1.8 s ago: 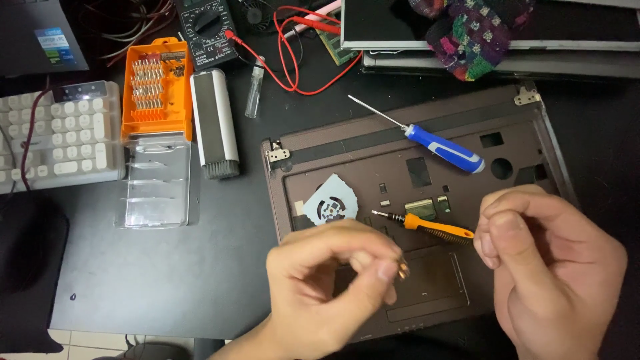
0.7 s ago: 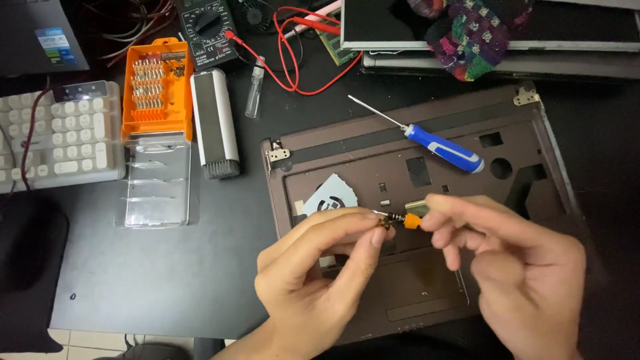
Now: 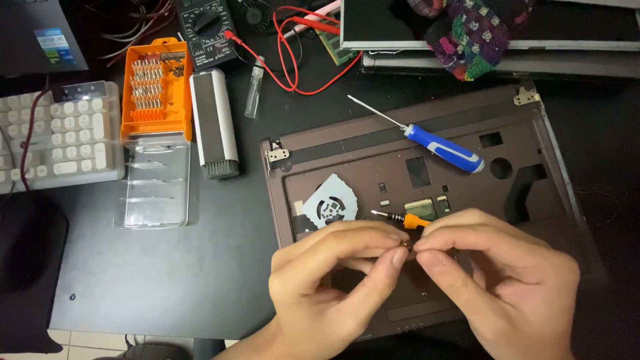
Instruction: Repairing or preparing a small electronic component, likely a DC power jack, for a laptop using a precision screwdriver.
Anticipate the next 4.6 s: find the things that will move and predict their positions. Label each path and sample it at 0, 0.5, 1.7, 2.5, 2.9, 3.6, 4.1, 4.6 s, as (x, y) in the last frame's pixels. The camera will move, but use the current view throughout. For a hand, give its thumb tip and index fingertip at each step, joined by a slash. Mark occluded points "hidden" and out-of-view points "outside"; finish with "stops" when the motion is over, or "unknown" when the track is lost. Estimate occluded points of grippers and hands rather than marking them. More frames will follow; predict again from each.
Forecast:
small copper-wound motor stator: (407, 245) (424, 275) (406, 270) (398, 238) (386, 240) (410, 252) (384, 239) (375, 233)
left hand: (401, 253)/(398, 245) (415, 274)/(421, 268) (396, 273)/(391, 263) (392, 241)/(394, 236) (375, 239)/(376, 230) (403, 251)/(410, 244) (372, 238)/(375, 229) (362, 234)/(367, 228)
right hand: (420, 249)/(419, 254) (440, 252)/(438, 254) (448, 252)/(443, 253) (453, 241)/(450, 246) (449, 243)/(448, 248) (479, 239)/(477, 239) (467, 245)/(462, 246) (459, 246)/(455, 250)

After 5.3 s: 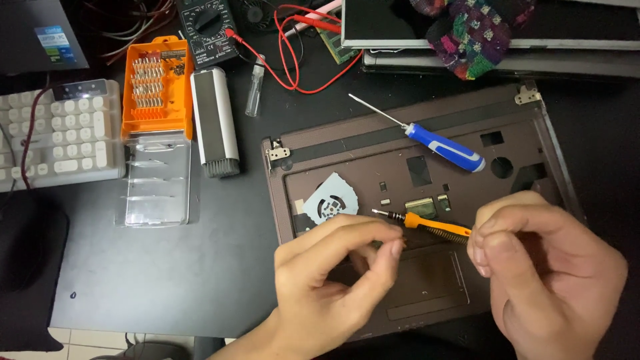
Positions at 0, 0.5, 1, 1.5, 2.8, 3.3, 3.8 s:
small copper-wound motor stator: (401, 243) (374, 228) (403, 253) (420, 263) (407, 259) (413, 252) (406, 265)
left hand: (397, 241)/(400, 241) (360, 228)/(363, 225) (395, 253)/(396, 246) (409, 263)/(413, 258) (397, 260)/(397, 252) (406, 252)/(407, 246) (400, 264)/(398, 253)
right hand: (487, 231)/(483, 233) (474, 235)/(467, 242) (430, 270)/(412, 246) (430, 257)/(429, 264) (439, 255)/(436, 254) (436, 255)/(435, 255) (449, 249)/(444, 251)

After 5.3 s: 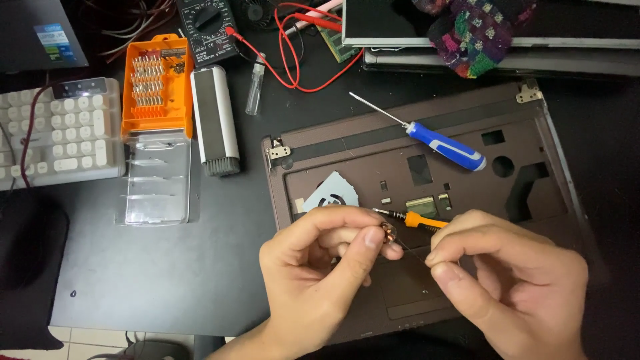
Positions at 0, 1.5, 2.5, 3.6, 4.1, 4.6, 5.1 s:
small copper-wound motor stator: (388, 233) (399, 237) (424, 277) (381, 215) (383, 218) (399, 244) (415, 257)
thin copper wire strand: (411, 251) (430, 238) (447, 255) (427, 235) (432, 232) hidden hidden
left hand: (379, 237)/(377, 228) (392, 235)/(393, 229) (420, 271)/(422, 265) (373, 221)/(371, 211) (376, 224)/(374, 213) (389, 246)/(390, 237) (411, 253)/(413, 254)
right hand: (433, 264)/(429, 268) (470, 239)/(461, 240) (481, 226)/(476, 228) (460, 247)/(453, 253) (473, 241)/(466, 243) (500, 222)/(495, 220) (503, 224)/(499, 221)

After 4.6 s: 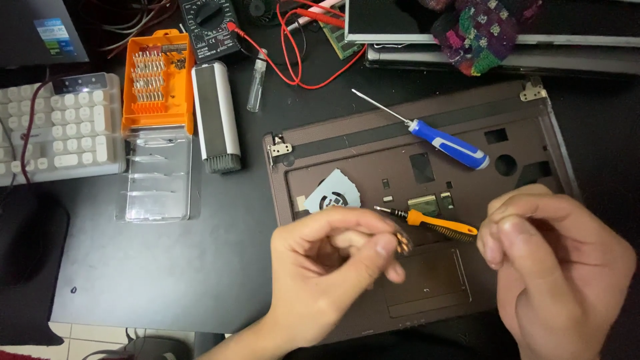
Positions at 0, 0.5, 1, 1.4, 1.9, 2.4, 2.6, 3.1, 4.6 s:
small copper-wound motor stator: (402, 243) (418, 256) (383, 219) (377, 217) (409, 257) (380, 222) (368, 214) (412, 235) (406, 244)
left hand: (392, 245)/(393, 236) (414, 252)/(416, 253) (369, 221)/(373, 214) (365, 219)/(369, 211) (403, 252)/(404, 254) (373, 224)/(371, 219) (357, 218)/(357, 215) (408, 246)/(403, 241) (398, 246)/(396, 235)
right hand: (504, 222)/(499, 220) (507, 223)/(503, 221) (502, 229)/(494, 226) (502, 227)/(494, 225) (517, 218)/(511, 221) (521, 211)/(518, 214) (476, 205)/(469, 180) (426, 242)/(423, 230) (437, 240)/(433, 244)

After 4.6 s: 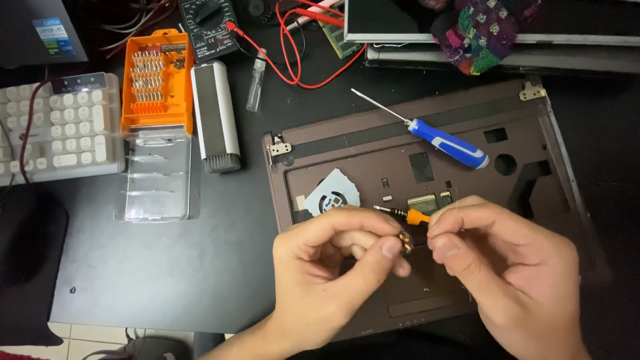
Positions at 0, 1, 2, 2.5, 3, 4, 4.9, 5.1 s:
small copper-wound motor stator: (405, 243) (403, 251) (387, 226) (404, 249) (412, 262) (388, 231) (412, 242) (414, 248)
thin copper wire strand: hidden hidden hidden (433, 243) (437, 246) (428, 230) hidden hidden
left hand: (397, 245)/(396, 233) (397, 252)/(393, 243) (377, 230)/(376, 221) (399, 246)/(401, 247) (410, 260)/(410, 259) (379, 231)/(380, 226) (406, 248)/(401, 243) (409, 253)/(403, 245)
right hand: (437, 239)/(432, 243) (449, 234)/(442, 236) (458, 233)/(451, 237) (473, 229)/(468, 229) (475, 223)/(470, 223) (477, 224)/(472, 227) (428, 248)/(425, 248) (432, 244)/(431, 246)

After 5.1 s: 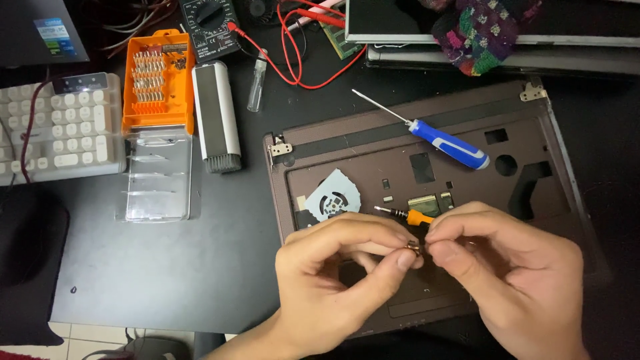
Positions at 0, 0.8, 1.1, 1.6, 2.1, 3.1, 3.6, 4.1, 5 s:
small copper-wound motor stator: (415, 249) (404, 238) (405, 246) (399, 263) (377, 229) (403, 239) (397, 244) (396, 239) (398, 248)
left hand: (410, 254)/(404, 246) (399, 246)/(395, 241) (401, 250)/(397, 247) (394, 257)/(395, 254) (368, 230)/(366, 225) (406, 246)/(401, 233) (400, 253)/(394, 238) (401, 248)/(399, 232) (405, 254)/(405, 241)
right hand: (433, 245)/(432, 247) (439, 255)/(436, 258) (455, 245)/(448, 249) (508, 215)/(498, 224) (604, 263)/(595, 234) (419, 239)/(418, 231) (423, 238)/(419, 234) (425, 245)/(421, 246) (439, 242)/(433, 245)

